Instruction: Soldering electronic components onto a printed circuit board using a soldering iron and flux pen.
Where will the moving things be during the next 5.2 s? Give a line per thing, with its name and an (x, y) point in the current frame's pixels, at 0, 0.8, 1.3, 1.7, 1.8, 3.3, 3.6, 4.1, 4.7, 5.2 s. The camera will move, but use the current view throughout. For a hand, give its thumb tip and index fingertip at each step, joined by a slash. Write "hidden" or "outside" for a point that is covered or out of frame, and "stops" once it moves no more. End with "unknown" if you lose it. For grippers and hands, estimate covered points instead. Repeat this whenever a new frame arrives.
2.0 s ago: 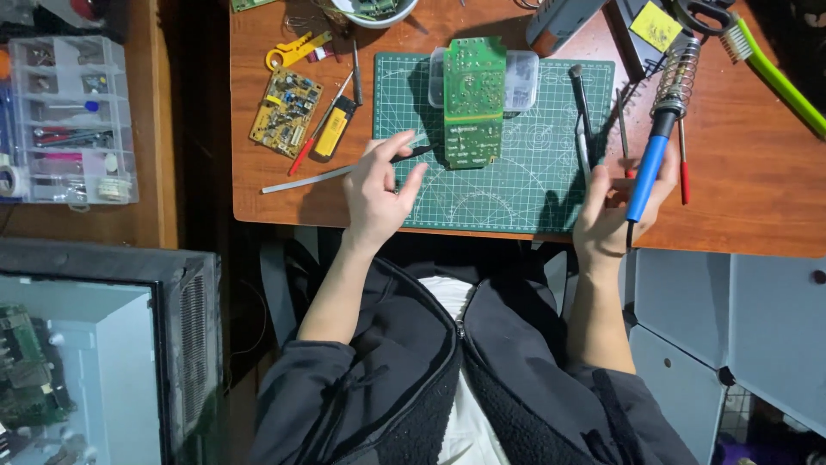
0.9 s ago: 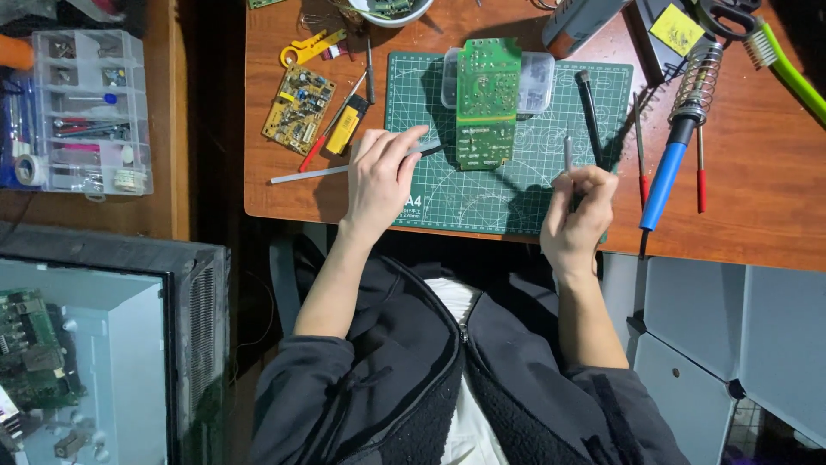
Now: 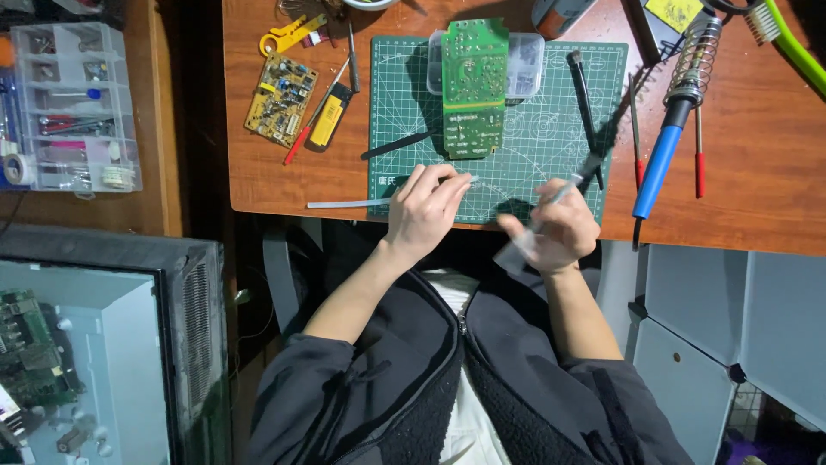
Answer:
translucent hot glue stick: (392, 200) (395, 204) (402, 210) stops
silver craft knife: (542, 217) (499, 231) stops
left hand: (468, 183)/(470, 177) (470, 183)/(469, 177) (474, 185)/(467, 180) (480, 187)/(474, 185) (479, 187)/(474, 184) (475, 193)/(477, 188) (477, 188)/(474, 188) (479, 187)/(469, 192) (477, 188)/(474, 191) (478, 189)/(474, 198)
right hand: (501, 214)/(530, 214) (488, 208)/(490, 210) (490, 214)/(493, 220) (497, 214)/(498, 225) stops

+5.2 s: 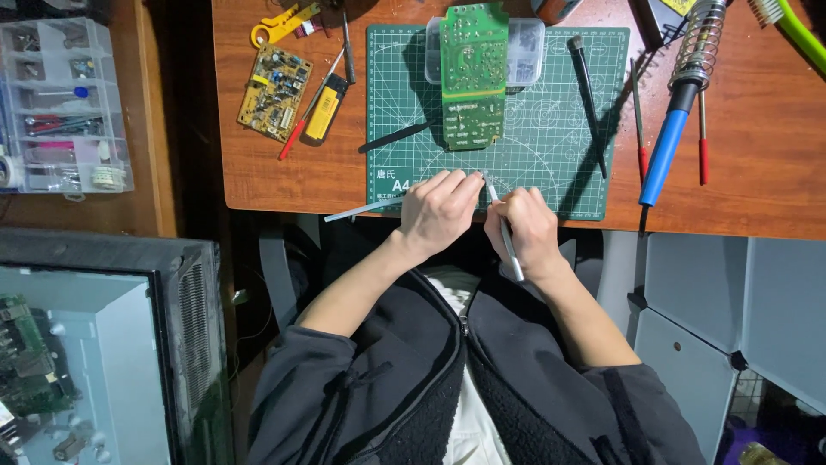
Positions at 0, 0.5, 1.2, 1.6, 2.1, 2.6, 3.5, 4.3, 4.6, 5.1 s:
silver craft knife: (503, 226) (501, 218) (519, 208) (528, 207) (522, 223) (513, 228) stops
right hand: (498, 205)/(500, 218) (499, 197)/(498, 209) (512, 193)/(512, 201) (524, 197)/(517, 197) (511, 202)/(517, 211) (502, 204)/(511, 227) stops

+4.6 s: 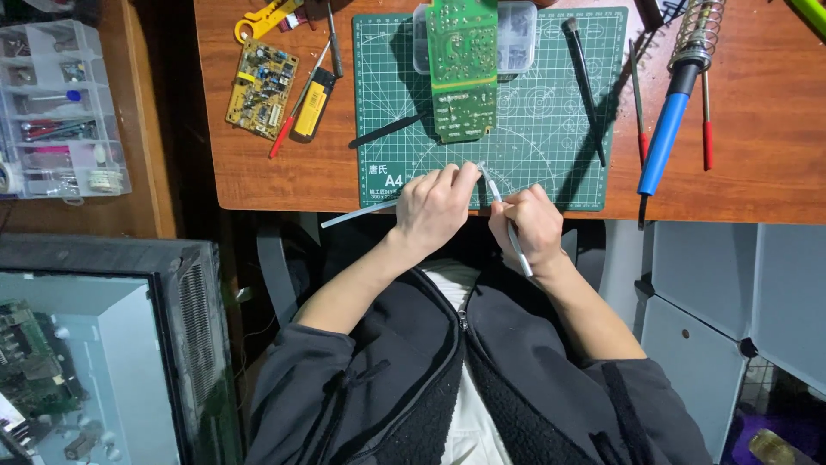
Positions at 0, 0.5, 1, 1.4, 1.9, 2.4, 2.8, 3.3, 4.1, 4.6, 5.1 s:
left hand: (464, 173)/(463, 187) (461, 175)/(464, 189) (464, 175)/(465, 189) (466, 178)/(466, 192) (480, 174)/(471, 180) (484, 162)/(470, 168) (483, 160)/(463, 169) (475, 164)/(459, 168) (473, 170)/(461, 172) (476, 173)/(463, 177) (476, 172)/(463, 185)
right hand: (498, 199)/(507, 223) (499, 200)/(508, 221) (498, 199)/(507, 221) (496, 191)/(504, 210) (497, 191)/(505, 205) (508, 194)/(514, 207) (505, 194)/(512, 209) (508, 188)/(512, 205) (501, 186)/(506, 204) (502, 194)/(511, 216) (499, 200)/(507, 221)

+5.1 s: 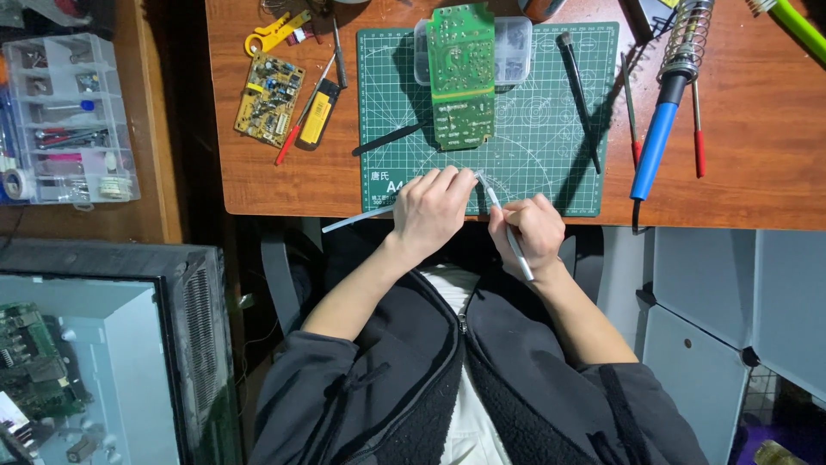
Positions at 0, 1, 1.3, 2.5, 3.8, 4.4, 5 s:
translucent hot glue stick: (403, 204) (402, 206) (402, 207) (400, 206) (399, 205) (398, 205) (385, 204)
silver craft knife: (507, 229) (507, 226) (508, 229) (511, 228) (502, 221) (496, 215) (503, 227)
left hand: (474, 179)/(462, 192) (469, 180)/(463, 193) (464, 185)/(463, 195) (466, 181)/(462, 191) (465, 185)/(473, 181) (462, 185)/(471, 180) (451, 174)/(445, 182)
right hand: (497, 206)/(505, 227) (497, 204)/(505, 224) (497, 204)/(505, 225) (498, 203)/(509, 225) (493, 196)/(503, 220) (488, 190)/(497, 211) (492, 204)/(500, 223)

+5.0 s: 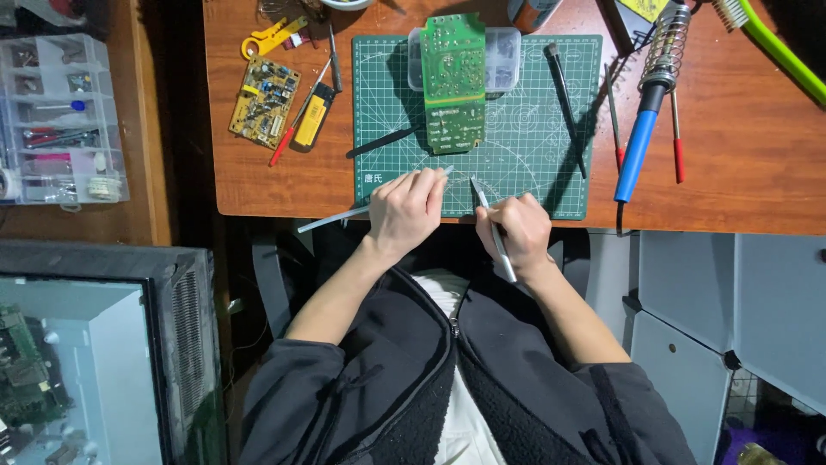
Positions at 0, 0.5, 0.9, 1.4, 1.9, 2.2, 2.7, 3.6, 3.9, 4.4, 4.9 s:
translucent hot glue stick: (377, 205) (387, 202) (393, 202) (396, 201) (391, 196) (383, 186) (386, 194) stops
silver craft knife: (492, 229) (498, 224) (502, 227) (510, 226) (514, 224) (513, 225) stops
left hand: (442, 176)/(436, 184) (461, 182)/(458, 184) (465, 177)/(460, 179) (467, 180)/(462, 185) (463, 184)/(470, 182) (459, 186)/(467, 182) (456, 181)/(464, 175) (453, 176)/(460, 169) (453, 176)/(460, 169) (454, 176)/(461, 170) (460, 178)/(467, 172)
right hand: (482, 207)/(490, 226) (484, 202)/(489, 211) (490, 207)/(494, 214) (498, 205)/(506, 214) (498, 202)/(506, 211) (496, 201)/(505, 210) (498, 198)/(504, 212) (491, 197)/(500, 216) (499, 199)/(508, 221) (498, 193)/(505, 218) (498, 193)/(505, 217)

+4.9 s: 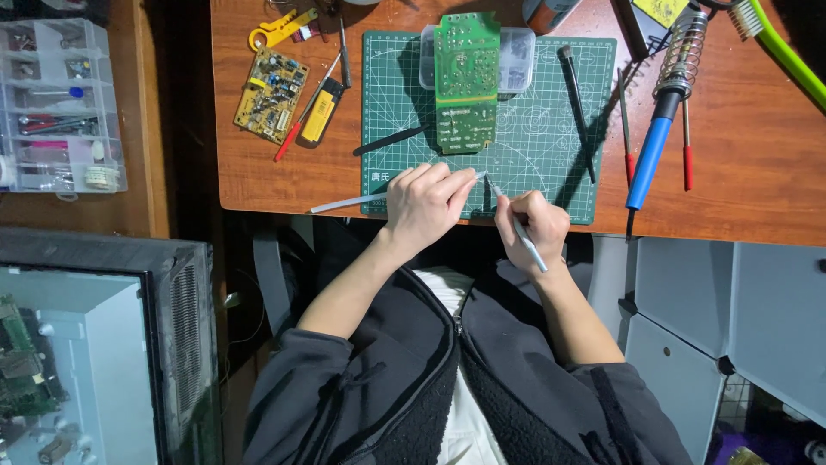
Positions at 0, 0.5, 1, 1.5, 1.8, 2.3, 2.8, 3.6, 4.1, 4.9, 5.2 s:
translucent hot glue stick: (398, 194) (398, 193) (398, 193) (391, 192) (385, 190) (373, 184) stops
silver craft knife: (516, 223) (517, 222) (515, 222) (520, 224) (517, 225) (514, 226) (524, 228) (567, 166) (558, 156) stops
black curved tweezers: (390, 141) (390, 141) (390, 141) (390, 141) (390, 141) (390, 141) (390, 141) (390, 141) (401, 138) (453, 170) (455, 167)
blue-handled soldering iron: (665, 111) (665, 111) (665, 111) (665, 111) (665, 111) (665, 111) (665, 111) (665, 111) (665, 111) (654, 146) (599, 204)
left hand: (470, 179)/(477, 173) (471, 178)/(474, 182) (472, 179)/(471, 184) (464, 180)/(468, 181) (456, 176)/(463, 170) (449, 171)/(451, 163) (448, 170)/(447, 161) (414, 145)/(406, 130) (410, 139)/(401, 134) (453, 174)/(450, 164) (463, 176)/(461, 163)
right hand: (507, 195)/(513, 220) (504, 194)/(512, 218) (500, 197)/(514, 217) (507, 194)/(515, 216) (505, 197)/(513, 219) (503, 197)/(511, 221) (508, 200)/(515, 215) (570, 155)/(553, 144) (589, 154)/(605, 123) (648, 160)/(656, 142) (607, 226)/(614, 204)

